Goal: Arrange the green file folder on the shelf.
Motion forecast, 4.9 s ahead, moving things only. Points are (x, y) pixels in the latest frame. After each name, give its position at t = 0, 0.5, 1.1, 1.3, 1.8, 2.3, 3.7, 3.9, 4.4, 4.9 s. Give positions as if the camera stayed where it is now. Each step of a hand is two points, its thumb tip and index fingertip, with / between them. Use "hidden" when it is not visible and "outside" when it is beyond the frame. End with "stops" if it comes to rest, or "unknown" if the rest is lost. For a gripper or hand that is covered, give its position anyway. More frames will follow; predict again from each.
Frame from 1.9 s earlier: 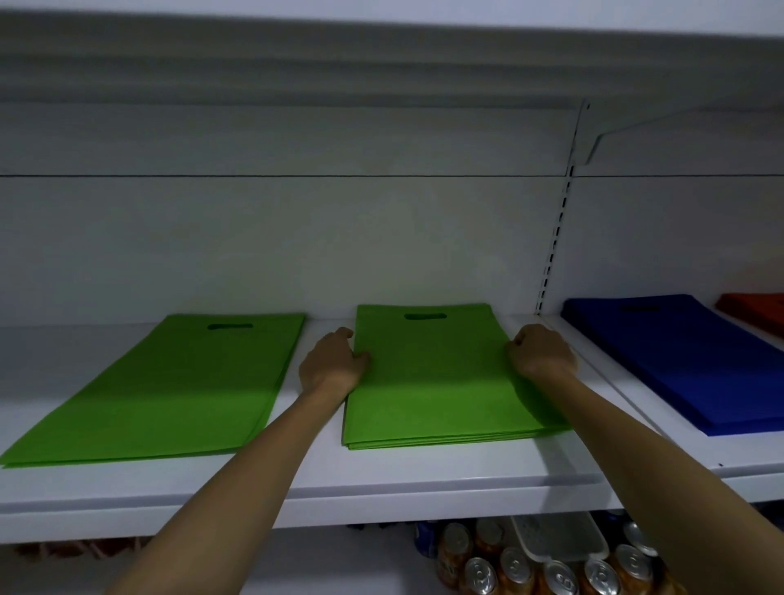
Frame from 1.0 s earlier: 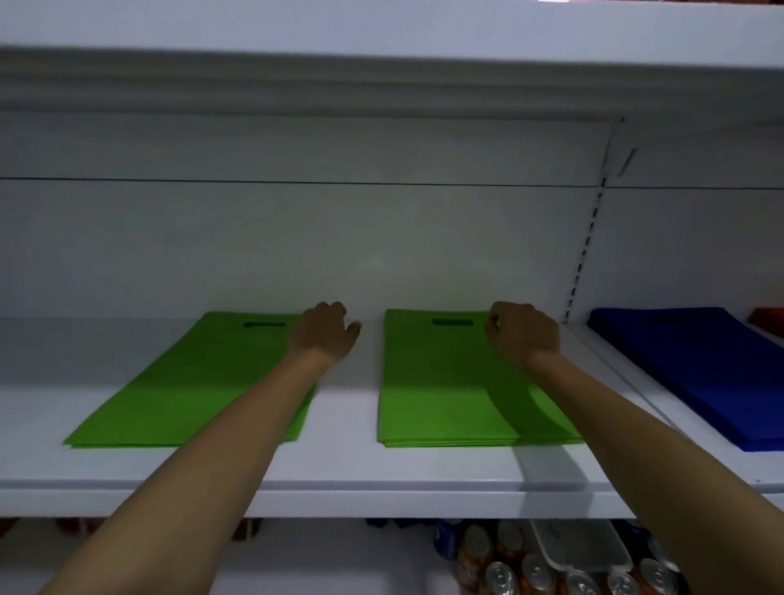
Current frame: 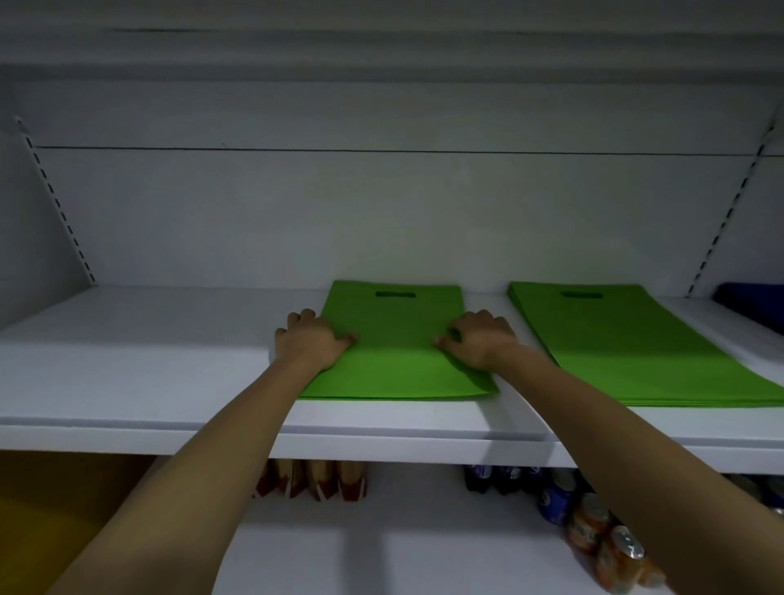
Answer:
green flat bag with handle slot: (394, 340) (392, 337) (396, 337) (395, 324) (421, 293) (546, 300) (654, 329) (656, 331) (667, 337) (664, 337)
left hand: (354, 330)/(320, 329) (354, 329)/(322, 338) (354, 331)/(326, 319) (349, 328)/(322, 313) (354, 271)/(318, 263) (471, 268)/(467, 263) (549, 316)/(535, 305) (552, 322)/(531, 301) (564, 310)/(531, 299) (569, 323)/(546, 317)
right hand: (432, 336)/(453, 334) (434, 327)/(445, 321) (453, 312)/(459, 314) (448, 294)/(451, 292) (487, 268)/(489, 264) (622, 270)/(621, 272) (678, 319)/(681, 321) (675, 325)/(679, 326) (704, 324)/(698, 319) (696, 329)/(692, 327)

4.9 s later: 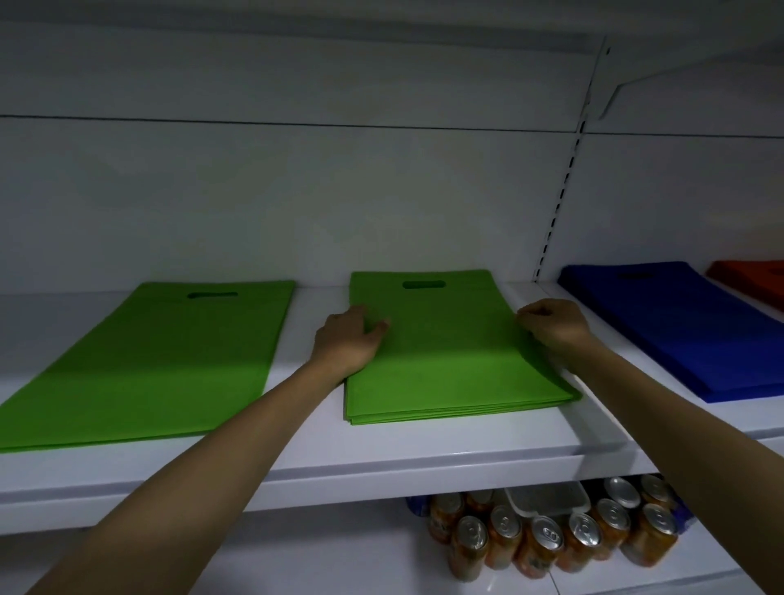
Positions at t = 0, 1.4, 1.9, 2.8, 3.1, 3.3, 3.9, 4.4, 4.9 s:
green flat bag with handle slot: (439, 340) (302, 378) (302, 378) (302, 378) (302, 378) (302, 378) hidden hidden hidden
green flat bag with handle slot: (164, 357) (200, 353) (193, 352) (203, 297) (275, 286) (331, 289) (429, 313) (443, 342) (439, 343)
left hand: (385, 319)/(372, 312) (110, 339)/(94, 345) (106, 343)/(106, 331) (121, 263)/(107, 270) (203, 248)/(203, 254) (262, 250)/(264, 254) (359, 266)/(357, 273) (373, 311)/(365, 322) (371, 321)/(361, 315)
right hand: (517, 317)/(514, 315) (241, 331)/(277, 324) (239, 323)/(278, 295) (292, 275)/(304, 276) (365, 267)/(378, 273) (424, 275)/(433, 282) (520, 290)/(527, 285) (516, 315)/(523, 313) (513, 321)/(522, 320)

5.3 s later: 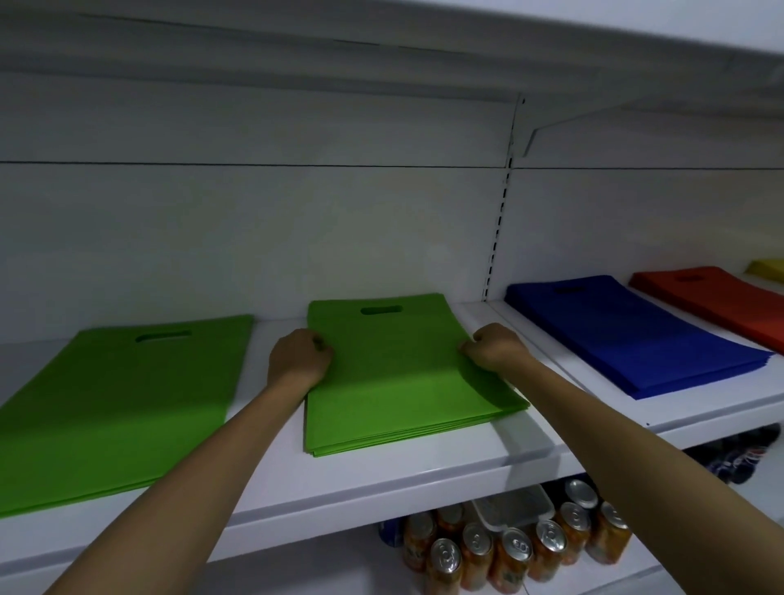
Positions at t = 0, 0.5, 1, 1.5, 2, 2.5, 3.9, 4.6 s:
green flat bag with handle slot: (120, 405) (120, 405) (120, 405) (115, 406) (115, 405) (117, 406) (337, 333) (386, 373)
left hand: (325, 343)/(320, 337) (263, 317)/(253, 305) (97, 366)/(92, 347) (79, 389)/(66, 396) (90, 388)/(62, 369) (54, 382)/outside (268, 273)/(248, 237) (320, 335)/(308, 322)
right hand: (460, 342)/(471, 352) (355, 315)/(364, 301) (194, 379)/(218, 360) (181, 385)/(222, 371) (176, 384)/(217, 354) (208, 374)/(258, 354) (424, 275)/(432, 257) (451, 328)/(459, 323)

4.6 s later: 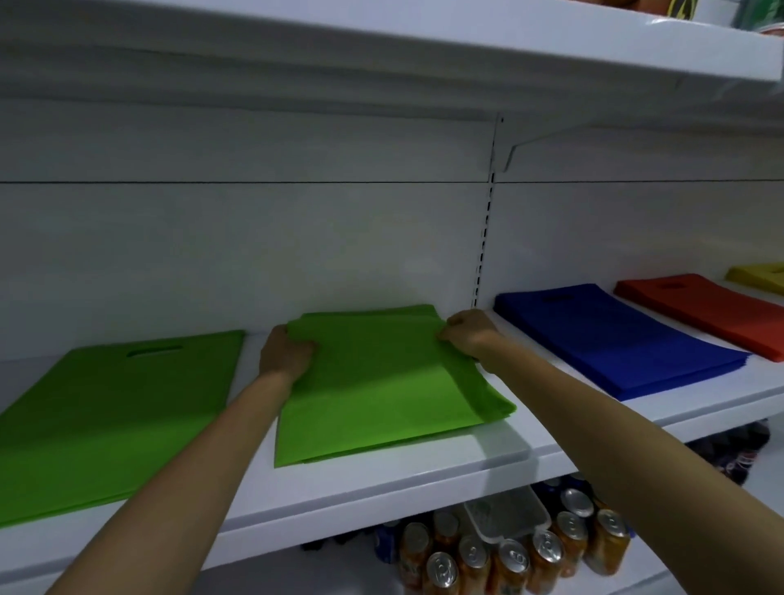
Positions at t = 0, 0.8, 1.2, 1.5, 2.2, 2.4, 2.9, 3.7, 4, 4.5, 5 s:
green flat bag with handle slot: (116, 420) (116, 420) (116, 420) (116, 420) (116, 420) (116, 420) (116, 420) (99, 422) (84, 422) (75, 377) (114, 350)
left hand: (312, 345)/(300, 333) (329, 335)/(321, 330) (328, 349)/(326, 340) (333, 355)/(319, 340) (333, 349)/(318, 337) (307, 333)/(292, 315) (91, 410)/(79, 380) (51, 429)/(34, 378) (25, 417)/outside outside (20, 342)/(25, 348)
right hand: (440, 335)/(448, 331) (451, 349)/(458, 342) (450, 352)/(455, 334) (451, 351)/(452, 337) (453, 347)/(454, 337) (403, 326)/(404, 313) (195, 389)/(208, 362) (159, 413)/(202, 392) (154, 414)/(193, 401) (172, 393)/(215, 355) (244, 343)/(255, 330)

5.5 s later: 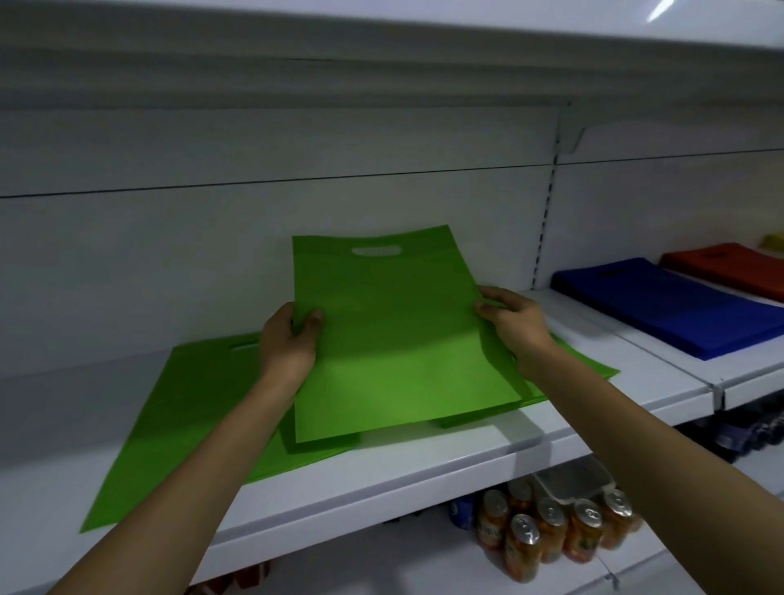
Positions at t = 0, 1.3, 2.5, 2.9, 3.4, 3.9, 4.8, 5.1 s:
green flat bag with handle slot: (394, 331) (476, 333) (488, 350) stops
green flat bag with handle slot: (202, 411) (202, 411) (202, 411) (202, 411) (202, 411) (202, 411) (250, 391) (224, 357)
left hand: (316, 310)/(318, 307) (405, 322)/(393, 316) (439, 311)/(401, 313) (386, 315)/(363, 307) (221, 390)/(216, 381) (182, 412)/(151, 424) (180, 414)/(148, 403) (151, 400)/(129, 396)
right hand: (474, 305)/(474, 291) (536, 319)/(535, 311) (550, 340)/(537, 318) (490, 316)/(480, 300) (330, 378)/(326, 364) (303, 384)/(335, 384) (313, 345)/(314, 336) (292, 329)/(293, 320)

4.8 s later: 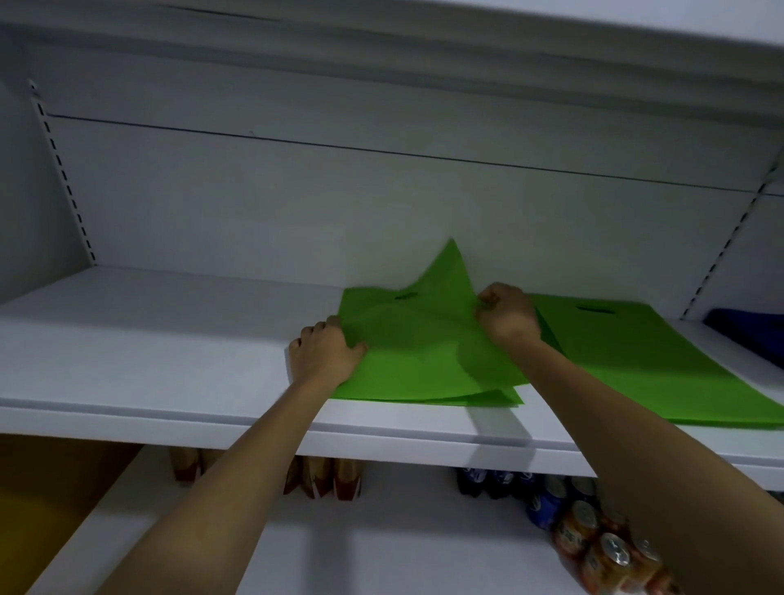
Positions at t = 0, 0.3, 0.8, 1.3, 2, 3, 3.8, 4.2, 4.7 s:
green flat bag with handle slot: (419, 336) (414, 301) (459, 294) (610, 303) (618, 359) (609, 358) (626, 358) stops
left hand: (365, 338)/(337, 322) (349, 321)/(327, 313) (373, 289)/(372, 291) (529, 295)/(530, 294) (565, 347)/(558, 341) (558, 346)/(545, 336) (380, 333)/(358, 323) (363, 345)/(331, 319) (347, 309)/(339, 310)
right hand: (477, 312)/(477, 305) (477, 292)/(482, 285) (532, 284)/(534, 277) (695, 300)/(694, 296) (701, 354)/(702, 353) (700, 362)/(703, 353) (499, 321)/(506, 319) (467, 356)/(490, 344) (465, 352)/(489, 347)

